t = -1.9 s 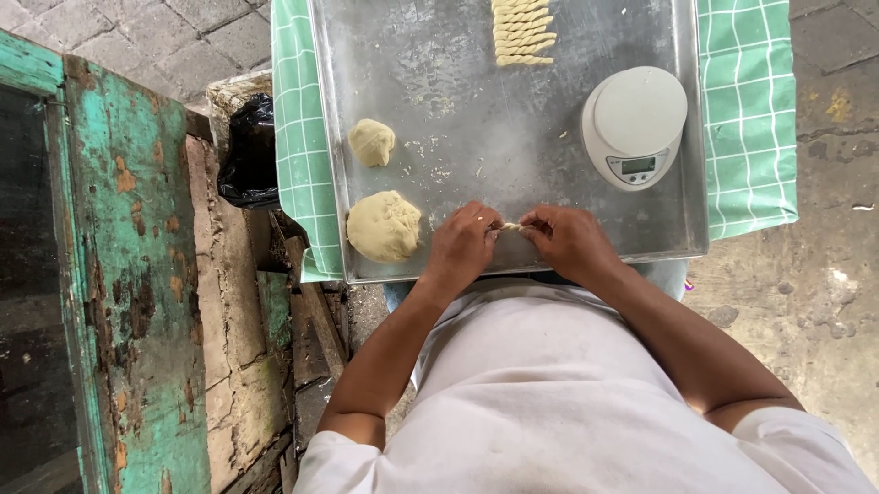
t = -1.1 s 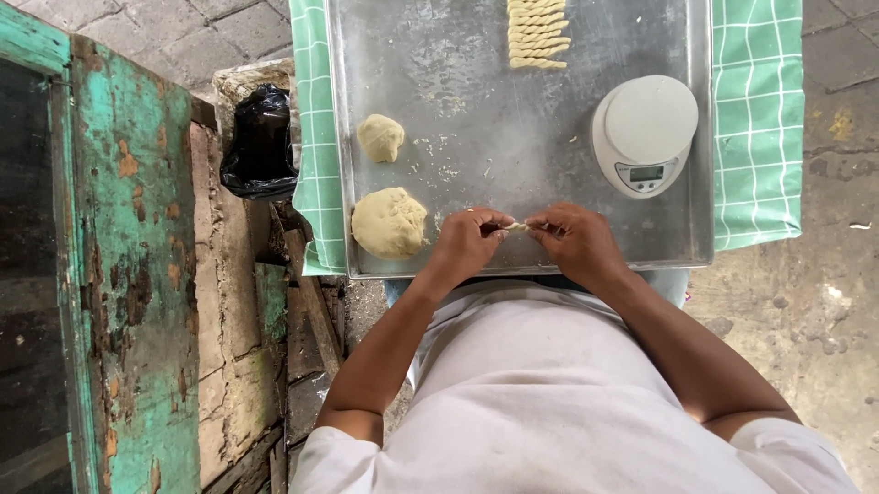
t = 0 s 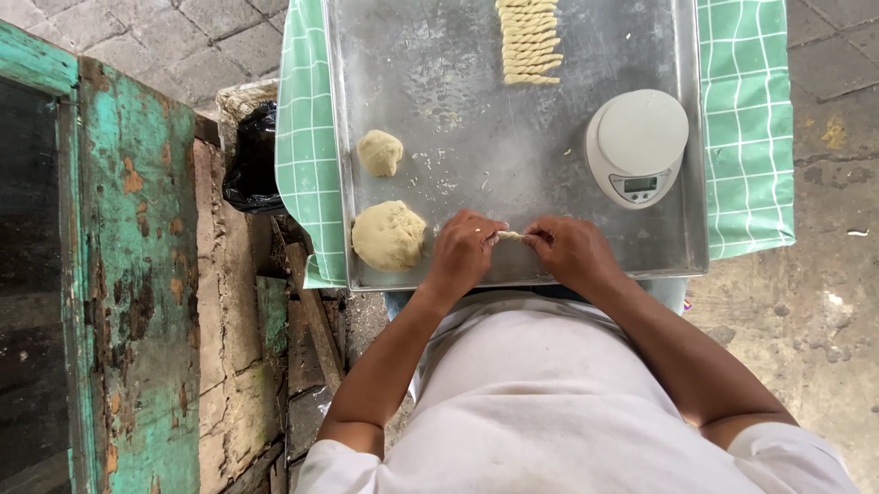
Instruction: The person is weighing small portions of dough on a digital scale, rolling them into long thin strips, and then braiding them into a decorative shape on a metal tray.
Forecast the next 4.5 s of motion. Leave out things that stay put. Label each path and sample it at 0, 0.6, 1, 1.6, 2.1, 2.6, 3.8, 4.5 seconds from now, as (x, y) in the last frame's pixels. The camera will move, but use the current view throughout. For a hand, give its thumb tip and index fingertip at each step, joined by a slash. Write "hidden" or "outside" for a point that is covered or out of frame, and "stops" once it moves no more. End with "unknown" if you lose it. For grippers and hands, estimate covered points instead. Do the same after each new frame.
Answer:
twisted dough strip: (510, 235) (511, 235) (509, 237) (509, 239) (508, 239) (513, 191) (532, 85) (532, 90)
left hand: (493, 236)/(504, 230) (499, 236)/(497, 225) (496, 242)/(495, 237) (493, 247)/(495, 243) (492, 245)/(495, 244) (493, 199)/(493, 201) (508, 91)/(510, 96) (412, 168)/(389, 128)
right hand: (528, 238)/(528, 237) (531, 241)/(533, 232) (523, 250)/(528, 244) (524, 240)/(529, 240) (523, 240)/(528, 241) (528, 195)/(531, 195) (555, 77)/(560, 79) (527, 268)/(524, 248)

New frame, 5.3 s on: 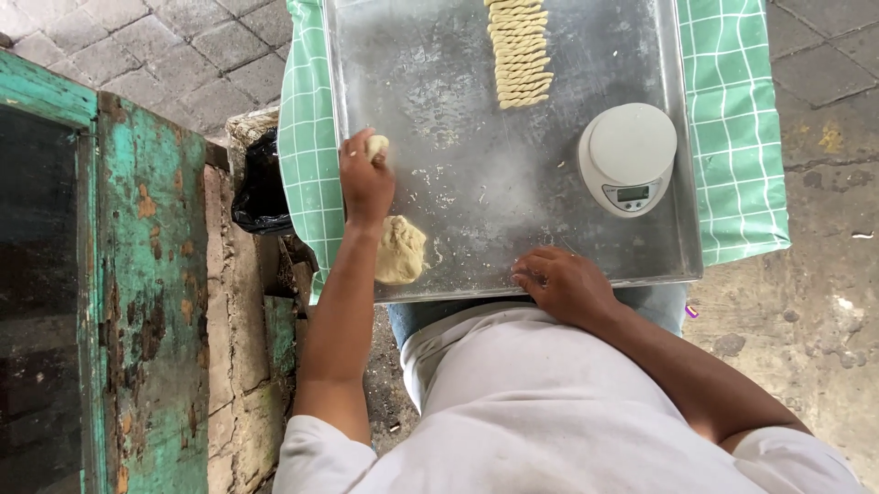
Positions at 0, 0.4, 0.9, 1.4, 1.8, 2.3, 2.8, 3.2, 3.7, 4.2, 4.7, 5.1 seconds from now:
smaller dough ball: (374, 154) (372, 186) (434, 239) (451, 238) (465, 237) (484, 235) (469, 248) (493, 251) (528, 256) (488, 254) (483, 244) (479, 247)
left hand: (379, 151)/(372, 134) (333, 153)/(363, 162) (415, 187)/(433, 209) (452, 268)/(545, 257) (453, 205)/(525, 181) (480, 210)/(501, 211) (507, 230)/(497, 256) (431, 215)/(512, 195) (504, 278)/(473, 188) (535, 230)/(517, 243) (506, 232)/(490, 243) (497, 231)/(479, 247)
right hand: (518, 278)/(518, 272) (519, 280)/(518, 274) (487, 276)/(481, 239) (500, 260)/(494, 268) (496, 251)/(494, 271) (540, 339)/(567, 179) (522, 348)/(501, 214) (473, 297)/(467, 260) (573, 199)/(528, 248) (625, 179)/(502, 168) (489, 254)/(482, 233) (494, 246)/(494, 241)

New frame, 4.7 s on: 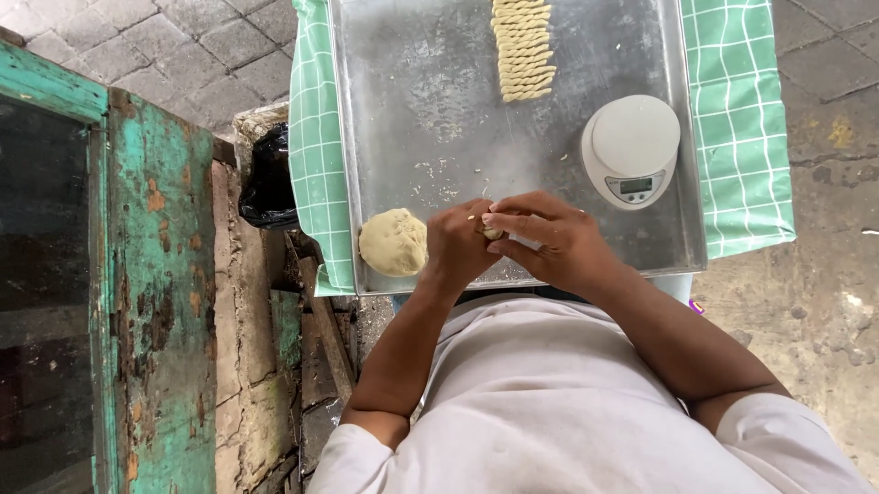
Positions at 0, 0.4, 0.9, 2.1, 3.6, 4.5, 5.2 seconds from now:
smaller dough ball: (483, 232) (480, 236) (421, 200) (385, 165) stops
small pinch of dough: hidden hidden (555, 185) (547, 245) (597, 195) (645, 138) (645, 138)
left hand: (507, 221)/(491, 232) (498, 220)/(481, 236) (463, 186)/(429, 207) (404, 166)/(382, 151) (387, 142)/(367, 132) (365, 136)/(361, 129) (356, 135)/(358, 131)
right hand: (489, 241)/(482, 220) (494, 234)/(494, 229) (560, 186)/(562, 178) (547, 258)/(543, 235) (599, 194)/(598, 188) (699, 143)/(689, 132) (698, 140)/(692, 127)

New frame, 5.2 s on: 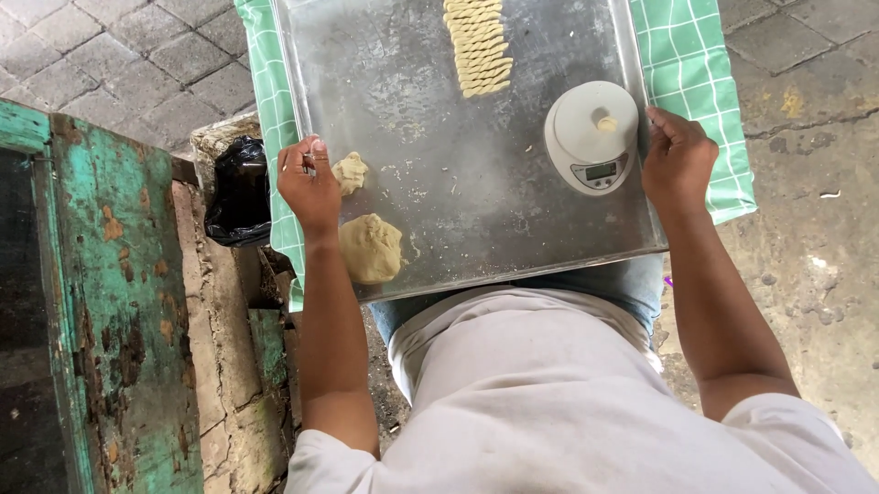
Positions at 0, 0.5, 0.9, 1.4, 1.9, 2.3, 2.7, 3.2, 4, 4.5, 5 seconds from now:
small pinch of dough: (606, 123) (606, 123) (598, 141) (517, 231) (516, 239) (549, 188) (601, 120) (597, 119) (597, 119) (598, 122) (503, 231)
left hand: (314, 144)/(317, 139) (313, 143)/(316, 138) (433, 180)/(426, 166) (519, 242)/(512, 225) (510, 243)/(514, 237) (419, 198)/(417, 197) (354, 175)/(353, 171) (350, 172)/(348, 165) (358, 173)/(350, 160) (372, 170)/(349, 147) (506, 239)/(507, 217)
right hand: (656, 122)/(649, 109) (610, 131)/(612, 107) (609, 141)/(609, 136) (519, 228)/(511, 224) (511, 240)/(508, 233) (555, 193)/(552, 187) (604, 118)/(603, 112) (667, 109)/(660, 97) (665, 118)/(655, 109) (609, 119)/(609, 113) (508, 228)/(510, 209)

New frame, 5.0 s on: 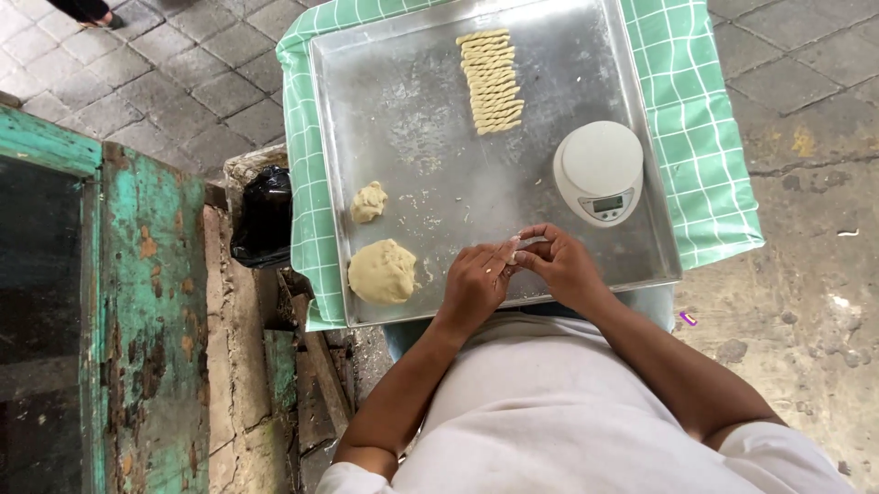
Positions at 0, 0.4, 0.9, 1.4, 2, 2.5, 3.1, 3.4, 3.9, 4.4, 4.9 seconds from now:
right hand: (518, 254)/(521, 237) (512, 254)/(497, 266) (516, 243)/(505, 269) (512, 250)/(514, 271) (507, 256)/(503, 274) (515, 247)/(502, 269) (513, 250)/(496, 278) (503, 253)/(495, 278) (516, 244)/(505, 265) (502, 256)/(497, 273) (519, 242)/(505, 272)

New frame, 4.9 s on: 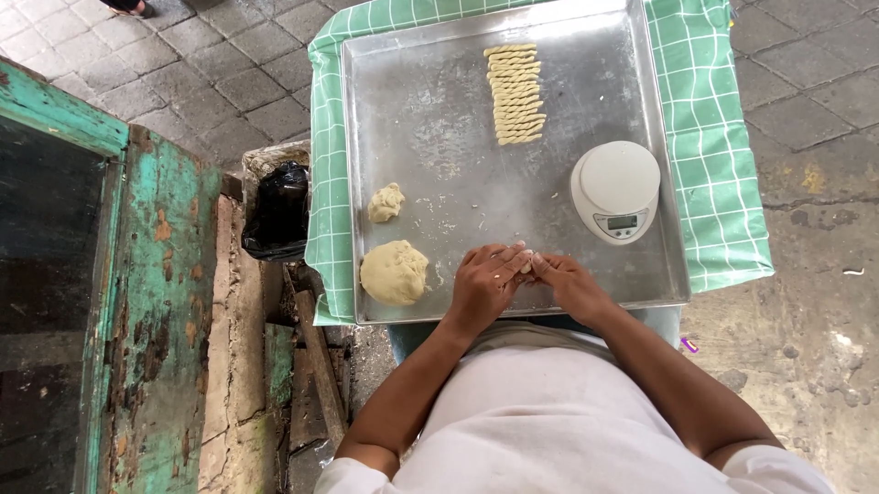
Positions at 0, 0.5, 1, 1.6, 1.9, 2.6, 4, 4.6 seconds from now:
right hand: (533, 252)/(516, 280) (526, 259)/(519, 273) (520, 261)/(511, 276) (530, 255)/(518, 280) (523, 257)/(519, 275) (525, 256)/(516, 274) (523, 257)/(517, 277) (516, 261)/(515, 274)

